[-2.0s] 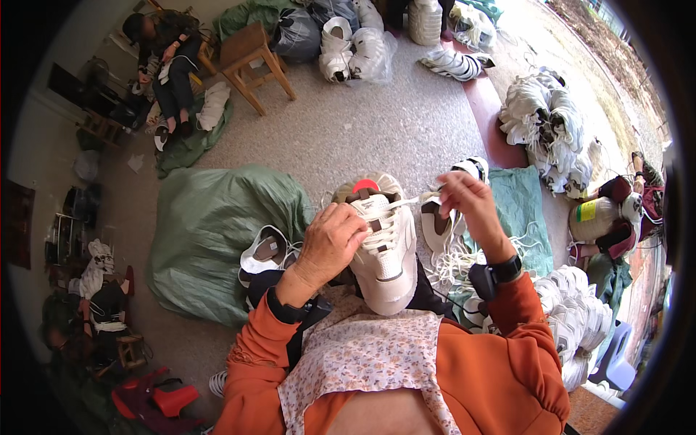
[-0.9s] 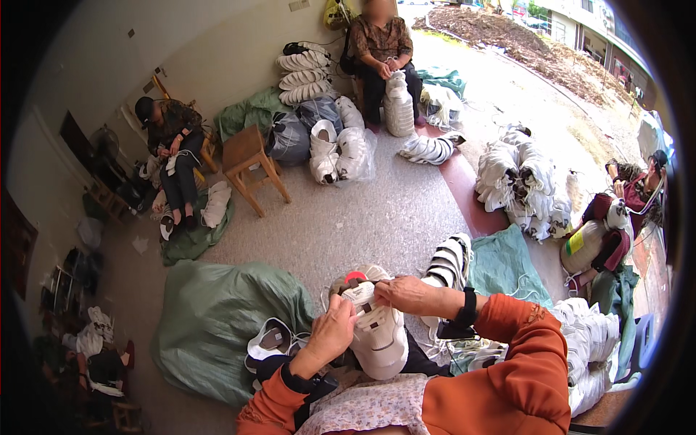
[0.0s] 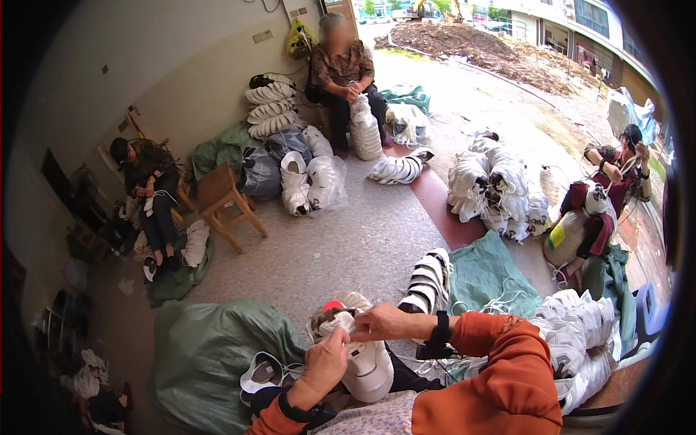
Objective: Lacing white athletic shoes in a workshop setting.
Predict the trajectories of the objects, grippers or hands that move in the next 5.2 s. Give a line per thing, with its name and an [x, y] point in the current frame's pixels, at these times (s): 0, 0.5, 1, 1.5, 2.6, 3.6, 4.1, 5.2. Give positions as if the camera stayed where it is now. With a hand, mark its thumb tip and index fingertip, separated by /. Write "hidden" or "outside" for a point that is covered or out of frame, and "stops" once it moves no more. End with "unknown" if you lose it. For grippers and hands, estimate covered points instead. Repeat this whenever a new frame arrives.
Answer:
white shoelace: [346, 332] [356, 322] [360, 327] [367, 329] [356, 339] [344, 336] [350, 334] [352, 337]
left hand: [346, 346]/[343, 340] [354, 326]/[352, 315] [356, 326]/[353, 322] [347, 318]/[345, 316] [356, 326]/[356, 316] [301, 340]/[298, 340] [343, 323]/[345, 316] [355, 324]/[355, 319]
right hand: [356, 339]/[366, 329] [396, 293]/[388, 290] [425, 262]/[415, 263] [409, 278]/[403, 282] [365, 314]/[370, 322] [381, 316]/[370, 306] [373, 318]/[359, 317] [369, 325]/[360, 322]

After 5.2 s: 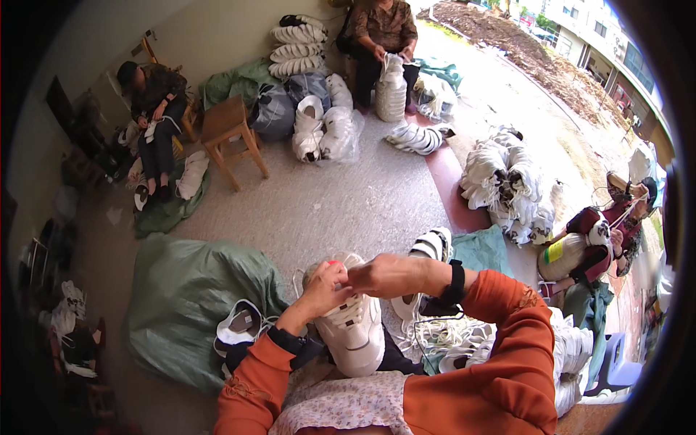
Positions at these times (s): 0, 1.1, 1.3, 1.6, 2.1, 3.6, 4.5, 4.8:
left hand: [353, 290]/[354, 285] [349, 270]/[343, 280] [321, 271]/[322, 276] [303, 295]/[316, 316] [301, 287]/[306, 284] [318, 304]/[326, 313] [322, 294]/[326, 312] [320, 305]/[311, 302]
right hand: [370, 296]/[361, 290] [380, 281]/[383, 280] [381, 275]/[385, 277] [386, 276]/[388, 278] [393, 286]/[397, 287] [332, 291]/[322, 287] [334, 296]/[331, 291] [327, 290]/[327, 290]

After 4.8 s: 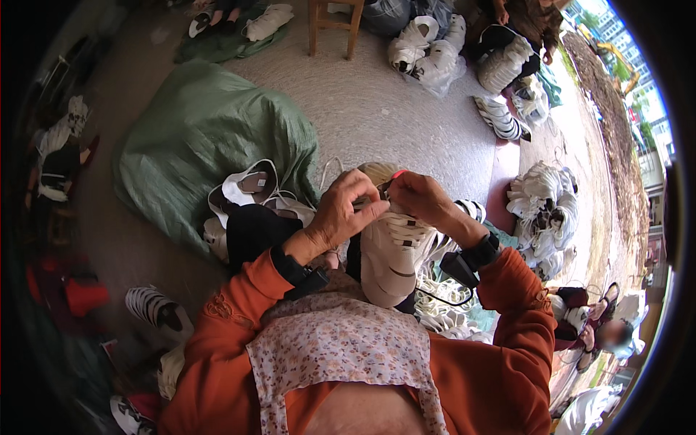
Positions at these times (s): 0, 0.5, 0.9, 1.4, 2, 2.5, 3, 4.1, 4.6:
left hand: [383, 209]/[374, 200] [374, 208]/[372, 211] [390, 197]/[392, 196] [385, 211]/[390, 202] [380, 215]/[379, 209] [378, 223]/[381, 214] [385, 231]/[385, 221] [380, 239]/[384, 211] [366, 221]/[371, 199]
right hand: [393, 197]/[390, 196] [460, 168]/[461, 171] [465, 187]/[458, 195] [455, 194]/[450, 196] [439, 229]/[439, 224] [430, 233]/[429, 222] [433, 225]/[430, 216] [426, 237]/[441, 223] [425, 227]/[432, 224]

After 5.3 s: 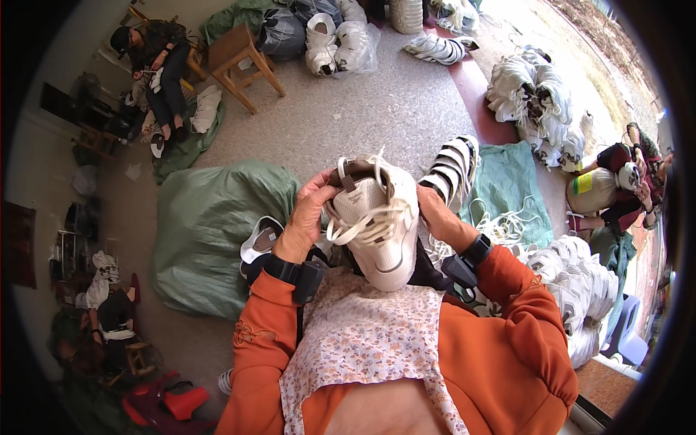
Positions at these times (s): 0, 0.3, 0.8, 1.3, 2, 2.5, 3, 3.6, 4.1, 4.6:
white sneaker upper: [375, 220] [332, 200] [310, 148] [244, 198] [298, 220] [311, 188] hidden hidden hidden hidden
white shoelace: [368, 224] [295, 210] [276, 158] [214, 208] [290, 208] hidden hidden hidden hidden hidden
white sneaker upper: hidden [389, 245] [378, 226] [369, 225] [369, 230] [360, 238] [368, 239] [371, 236] [376, 232] [371, 238]
left hand: [336, 186]/[345, 174] [294, 176]/[307, 164] [265, 163]/[279, 144] [236, 205]/[240, 190] [276, 227]/[283, 227] [329, 192]/[306, 161] [374, 217]/[362, 186] [377, 211]/[360, 185] stops
right hand: [413, 189]/[393, 184] [398, 188]/[388, 195] [387, 186]/[390, 166] [378, 186]/[375, 169] [371, 188]/[370, 167] [360, 194]/[362, 176] [475, 243]/[477, 235] [471, 236]/[470, 243] [480, 206]/[483, 208] [460, 259]/[460, 254]

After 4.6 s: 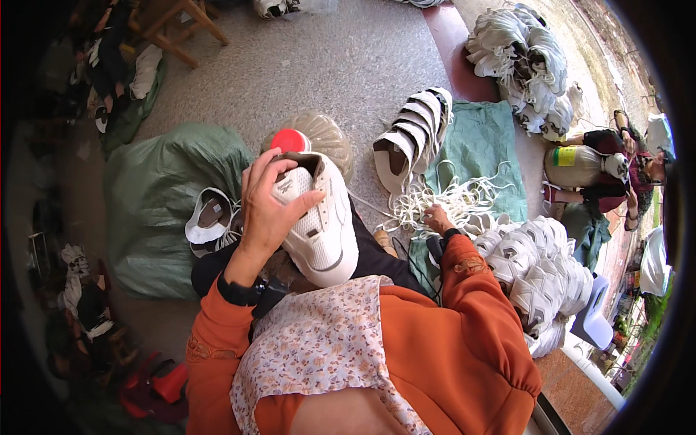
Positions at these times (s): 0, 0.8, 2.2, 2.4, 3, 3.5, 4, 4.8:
white sneaker upper: [315, 221] [322, 213] [311, 180] [311, 180] [311, 180] [311, 180] [313, 190] [309, 196]
white shoelace: hidden [440, 192] [272, 318] [290, 288] [328, 293] [339, 273] stops
left hand: [318, 196]/[293, 166] [316, 195]/[294, 163] [121, 346]/[118, 347] [125, 337]/[120, 331] [121, 329]/[116, 316] [290, 231]/[292, 216] [313, 220]/[311, 212] [308, 221]/[298, 212]
right hand: [423, 222]/[424, 215] [441, 192]/[442, 199] [526, 202]/[512, 216] [534, 178]/[523, 172] [592, 178]/[588, 169] [379, 184]/[371, 182] [337, 210]/[336, 206] [323, 208]/[316, 205]

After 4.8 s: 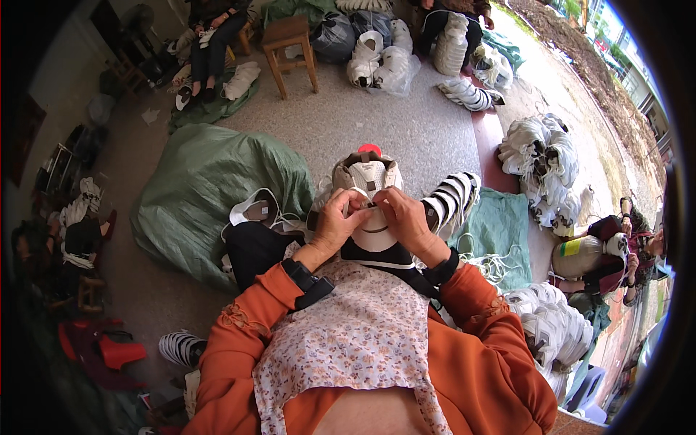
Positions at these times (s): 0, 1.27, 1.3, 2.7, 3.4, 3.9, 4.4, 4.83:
white shoelace: [377, 263] [372, 207] [373, 207] [376, 204] [374, 205] [373, 204] [367, 208] [363, 212]
left hand: [367, 212]/[362, 202] [253, 172]/[257, 174] [247, 175]/[248, 178] [360, 209]/[359, 216] [355, 205]/[351, 213] [358, 200]/[357, 180] [353, 213]/[351, 196] [359, 211]/[349, 201]
right hand: [383, 202]/[380, 196] [588, 220]/[589, 213] [596, 219]/[598, 212] [393, 208]/[393, 210] [390, 201]/[392, 210] [390, 197]/[392, 196] [371, 199]/[365, 196] [367, 200]/[361, 202]

